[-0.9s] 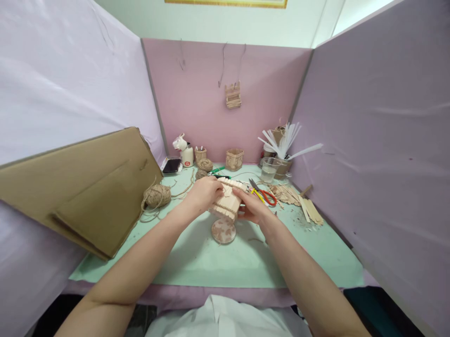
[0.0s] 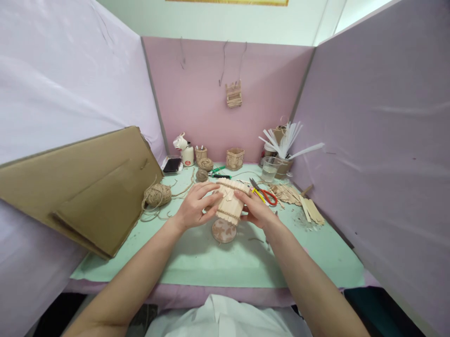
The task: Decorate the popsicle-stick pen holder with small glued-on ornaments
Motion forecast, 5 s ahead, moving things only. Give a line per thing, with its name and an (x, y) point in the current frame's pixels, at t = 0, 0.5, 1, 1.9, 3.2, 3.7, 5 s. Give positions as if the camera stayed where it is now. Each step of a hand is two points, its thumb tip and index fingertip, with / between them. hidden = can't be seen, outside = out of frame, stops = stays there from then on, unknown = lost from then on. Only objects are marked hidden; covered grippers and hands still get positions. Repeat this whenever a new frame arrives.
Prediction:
popsicle-stick pen holder: (231, 201) (231, 202) (231, 204) (225, 199) (225, 189) stops
left hand: (215, 205)/(223, 196) (216, 208)/(224, 198) (218, 211)/(224, 200) (220, 204)/(214, 180) (224, 202)/(215, 173) (212, 201)/(209, 180) (215, 215)/(219, 214)
right hand: (233, 191)/(232, 190) (232, 192)/(231, 191) (232, 193)/(233, 191) (228, 199)/(235, 181) (262, 203)/(264, 183) (247, 212)/(247, 203) (225, 224)/(222, 228)

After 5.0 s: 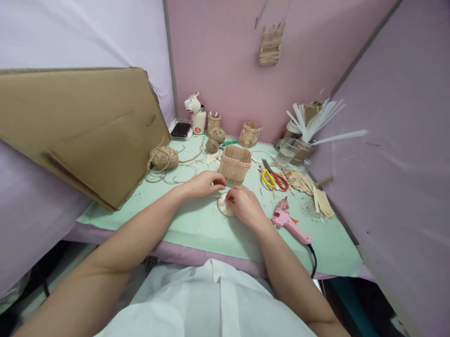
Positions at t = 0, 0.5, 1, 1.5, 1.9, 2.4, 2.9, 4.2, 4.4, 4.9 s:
small pale wooden ornament: hidden hidden (231, 189) (230, 186) (225, 184) (226, 184) (226, 184) (234, 180) stops
left hand: (223, 187)/(227, 188) (223, 188)/(227, 188) (230, 192)/(231, 188) (229, 187)/(231, 186) (225, 186)/(227, 184) (225, 186)/(227, 184) (225, 186)/(227, 185) (236, 178)/(229, 173) (237, 179)/(229, 173) (238, 181)/(230, 173)
right hand: (231, 198)/(227, 202) (232, 199)/(228, 204) (234, 189)/(230, 190) (240, 189)/(236, 189) (243, 195)/(236, 198) (238, 202)/(232, 204) (232, 207)/(228, 212) (238, 179)/(238, 183) stops

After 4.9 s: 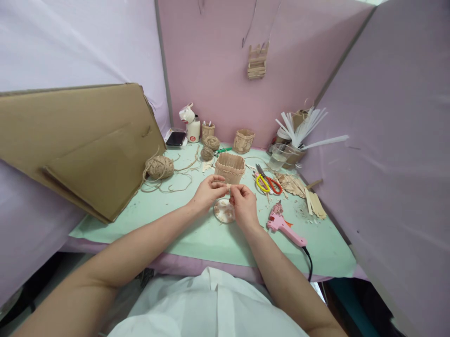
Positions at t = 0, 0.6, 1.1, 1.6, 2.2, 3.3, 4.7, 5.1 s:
pink hot glue gun: (281, 224) (281, 224) (281, 224) (281, 224) (281, 224) (281, 223) (261, 196) (261, 196)
left hand: (232, 188)/(224, 180) (231, 188)/(222, 182) (231, 187)/(222, 182) (230, 189)/(222, 184) (233, 188)/(228, 186) stops
right hand: (231, 187)/(231, 190) (232, 187)/(231, 189) (232, 187)/(232, 191) (235, 185)/(233, 189) (235, 187)/(234, 189) (283, 229)/(288, 221) (262, 197)/(253, 210) (262, 197)/(253, 210)

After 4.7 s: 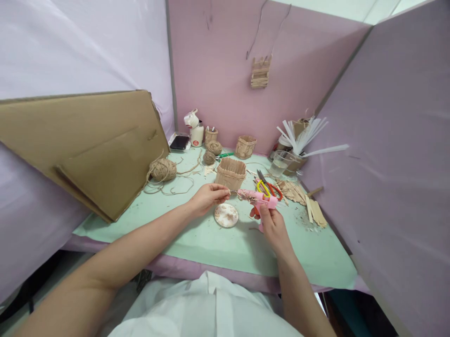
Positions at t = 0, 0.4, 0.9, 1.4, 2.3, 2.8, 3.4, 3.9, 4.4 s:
pink hot glue gun: (262, 201) (261, 201) (260, 201) (260, 201) (260, 201) (285, 212) (287, 228) stops
right hand: (262, 202)/(253, 215) (262, 202)/(253, 215) (262, 202)/(254, 215) (261, 202)/(254, 216) (260, 204)/(254, 217) (283, 216)/(286, 218) (256, 213)/(252, 216) (244, 198)/(242, 200) (235, 194)/(233, 195)

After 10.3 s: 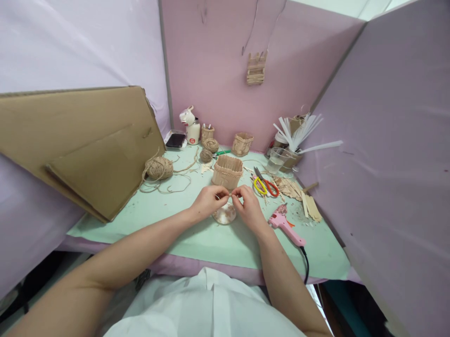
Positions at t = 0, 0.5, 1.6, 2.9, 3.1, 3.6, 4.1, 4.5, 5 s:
right hand: (233, 195)/(232, 197) (234, 195)/(233, 191) (233, 193)/(238, 191) (234, 196)/(240, 184) (234, 196)/(241, 186) (236, 193)/(242, 183) (238, 196)/(245, 187) (239, 195)/(241, 188) (237, 197)/(241, 192)

